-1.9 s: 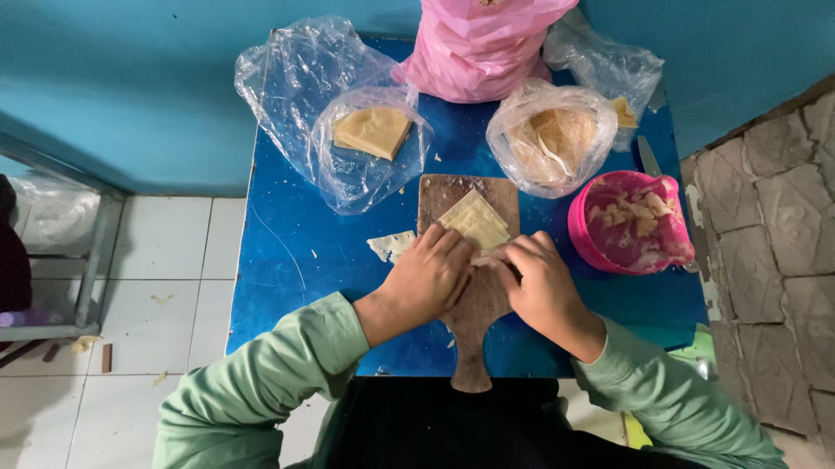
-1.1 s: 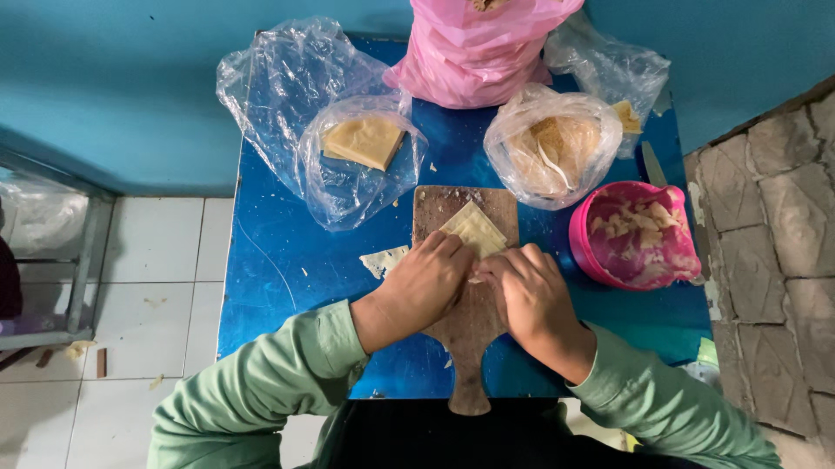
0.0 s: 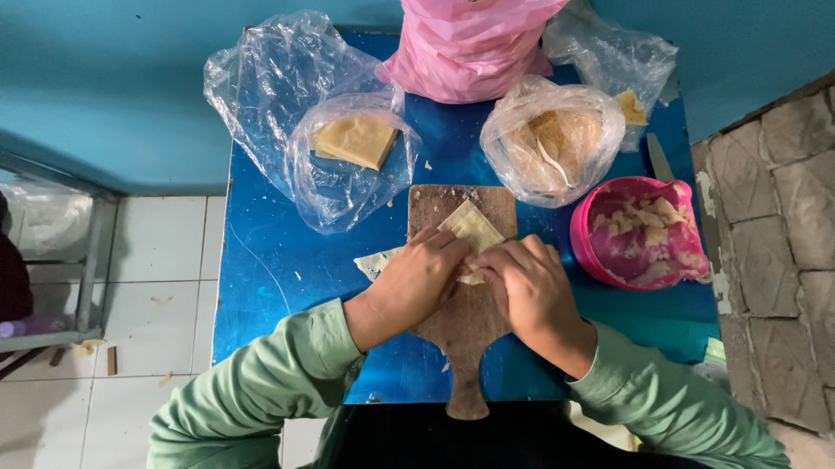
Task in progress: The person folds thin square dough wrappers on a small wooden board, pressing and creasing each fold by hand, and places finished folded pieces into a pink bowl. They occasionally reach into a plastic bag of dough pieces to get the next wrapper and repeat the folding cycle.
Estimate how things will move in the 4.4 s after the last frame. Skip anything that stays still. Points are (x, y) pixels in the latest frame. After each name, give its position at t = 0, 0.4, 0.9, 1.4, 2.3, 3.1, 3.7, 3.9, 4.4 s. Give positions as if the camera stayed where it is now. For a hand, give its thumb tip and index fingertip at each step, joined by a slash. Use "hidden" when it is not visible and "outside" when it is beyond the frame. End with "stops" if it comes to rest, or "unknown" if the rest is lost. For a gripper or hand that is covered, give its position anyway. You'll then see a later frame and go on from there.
thin dough wrapper: (472, 236) (471, 234) (471, 227) (465, 217) hidden hidden hidden hidden hidden
left hand: (455, 275)/(465, 259) (456, 275)/(465, 249) (446, 268)/(464, 232) (455, 257)/(464, 216) (432, 120)/(437, 115) (466, 253)/(473, 243) (447, 253)/(458, 234) (446, 253)/(453, 235) (441, 263)/(449, 248)
right hand: (486, 275)/(478, 261) (481, 262)/(482, 256) (488, 267)/(475, 241) (517, 227)/(502, 189) (532, 246)/(543, 211) (491, 261)/(493, 243) (495, 265)/(489, 248) (502, 272)/(483, 260) (595, 241)/(593, 223)

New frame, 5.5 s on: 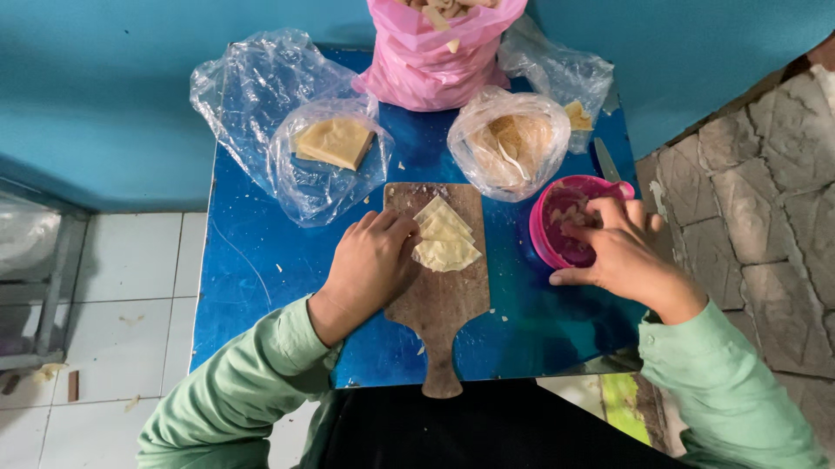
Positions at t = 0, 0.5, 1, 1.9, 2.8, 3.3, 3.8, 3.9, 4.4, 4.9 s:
white plastic spoon: (513, 160) (513, 160) (513, 160) (513, 160) (513, 160) (513, 160) (518, 144) (514, 133) (525, 128) (537, 123)
left hand: (411, 243)/(410, 237) (428, 252)/(417, 238) (428, 254)/(419, 239) (426, 254)/(417, 239) (425, 254)/(416, 239) (423, 255)/(415, 239) (412, 251)/(400, 241) (415, 254)/(401, 244) (417, 253)/(409, 245) (421, 248)/(408, 242)
right hand: (557, 286)/(567, 234) (493, 267)/(453, 242) (494, 266)/(446, 248) (495, 255)/(453, 233) (503, 273)/(448, 255) (511, 273)/(474, 263) (513, 140)/(514, 132) (514, 128)/(516, 122) (538, 121)/(537, 115) (543, 118)/(528, 110)

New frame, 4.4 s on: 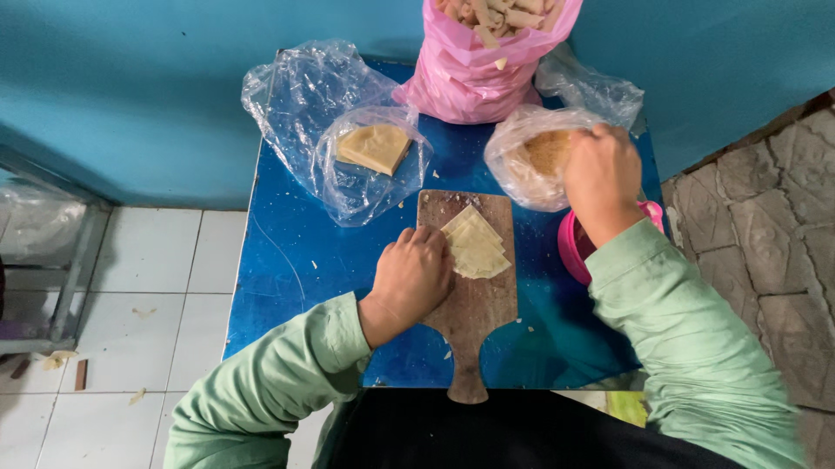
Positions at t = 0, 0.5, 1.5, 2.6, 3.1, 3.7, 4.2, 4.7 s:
white plastic spoon: (560, 145) (570, 140) (516, 242) (547, 157) stops
left hand: (447, 259)/(440, 251) (454, 253)/(441, 247) (458, 255)/(452, 243) (472, 260)/(483, 234) (468, 261)/(474, 238) (468, 269)/(472, 252) (470, 283)/(471, 251) (468, 255)/(469, 241)
right hand: (574, 138)/(573, 132) (580, 136)/(566, 127) (554, 244)/(540, 234) (498, 264)/(507, 258) (498, 265)/(505, 257) (483, 263)/(490, 250) (492, 261)/(491, 258) (492, 256)/(497, 249)

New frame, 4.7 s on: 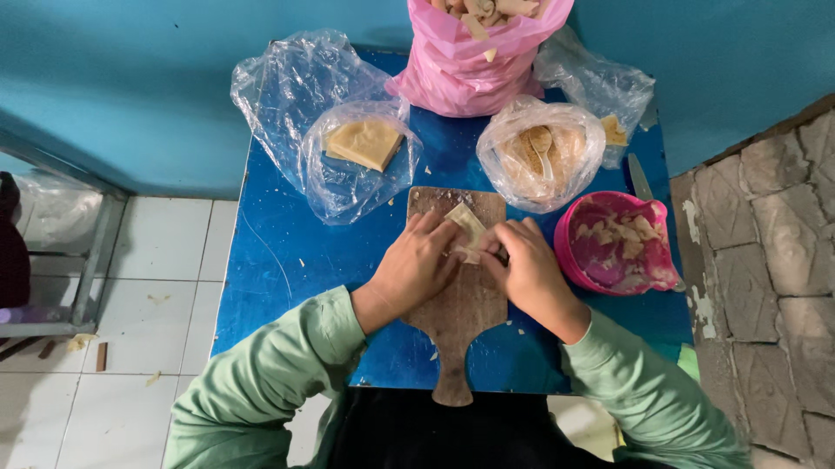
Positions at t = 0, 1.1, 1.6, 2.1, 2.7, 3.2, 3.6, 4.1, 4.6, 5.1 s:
thin dough wrapper: (468, 237) (467, 229) (466, 226) (464, 223) (461, 218) (460, 210) (470, 220) (487, 234) (490, 235) (495, 110)
left hand: (457, 255)/(459, 240) (451, 256)/(460, 239) (450, 262)/(463, 237) (449, 260)/(459, 236) (445, 250)/(454, 218) (452, 237)/(454, 193) (457, 240)/(457, 191) (491, 251)/(497, 226) (491, 245)/(495, 221) outside
right hand: (482, 256)/(487, 249) (471, 257)/(469, 247) (475, 244)/(477, 237) (475, 243)/(477, 238) (474, 234)/(469, 226) (478, 244)/(464, 215) (497, 220)/(492, 183) (503, 236)/(495, 218) (504, 230)/(491, 219) (540, 184)/(536, 167)

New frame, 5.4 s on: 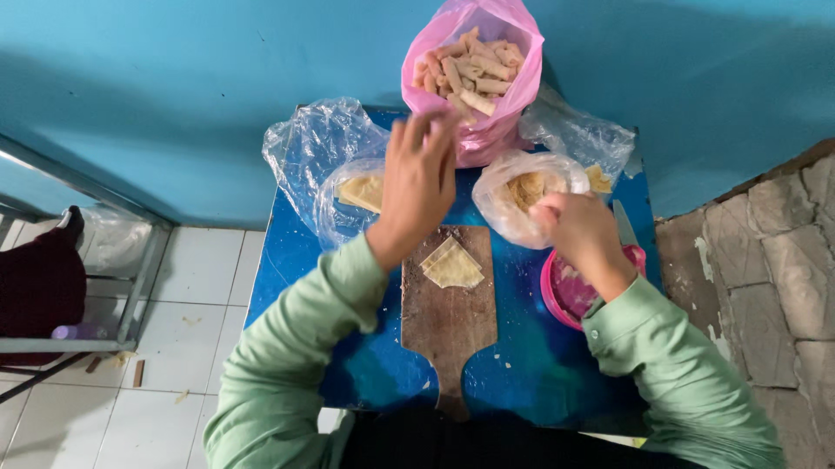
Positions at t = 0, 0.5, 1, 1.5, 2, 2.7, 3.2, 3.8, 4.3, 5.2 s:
white plastic spoon: (532, 196) (537, 190) (555, 178) (563, 188) (492, 261) (468, 269) (550, 182) (544, 208) stops
left hand: (449, 150)/(456, 120) (442, 278)/(434, 265) (441, 279)/(430, 265) (440, 275)/(427, 258) (439, 271)/(429, 264) (435, 269)/(430, 260) (437, 271)/(432, 261) (435, 271)/(432, 260) (435, 271)/(431, 261) (445, 270)/(442, 259)
right hand: (534, 211)/(540, 210) (548, 195)/(553, 195) (563, 164)/(558, 166) (593, 183)/(583, 180) (521, 258)/(514, 254) (497, 293)/(477, 276) (567, 218)/(560, 188) (601, 297)/(575, 283) (541, 289)/(504, 270) (477, 283)/(481, 272)

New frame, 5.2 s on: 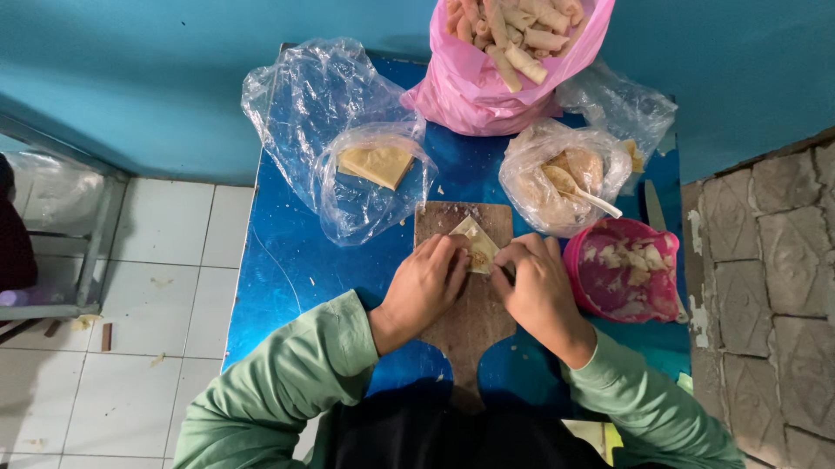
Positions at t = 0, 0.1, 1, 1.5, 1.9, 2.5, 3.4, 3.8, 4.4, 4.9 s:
thin dough wrapper: (476, 246) (476, 243) (474, 240) (472, 242) (473, 239) (472, 237) (474, 233) (474, 238) (473, 232) (471, 227)
left hand: (466, 259)/(462, 247) (469, 260)/(468, 249) (460, 275)/(468, 253) (468, 277)/(466, 253) (470, 265)/(466, 254) (470, 255)/(464, 248) (458, 263)/(465, 246) (460, 239)/(462, 232) (453, 257)/(463, 237) (451, 260)/(462, 239)
right hand: (495, 271)/(501, 260) (495, 267)/(501, 256) (496, 269)/(483, 255) (488, 261)/(486, 252) (484, 268)/(479, 255) (486, 256)/(488, 242) (490, 259)/(480, 249) (485, 246)/(488, 241) (487, 240)/(486, 239) (493, 238)/(481, 233)

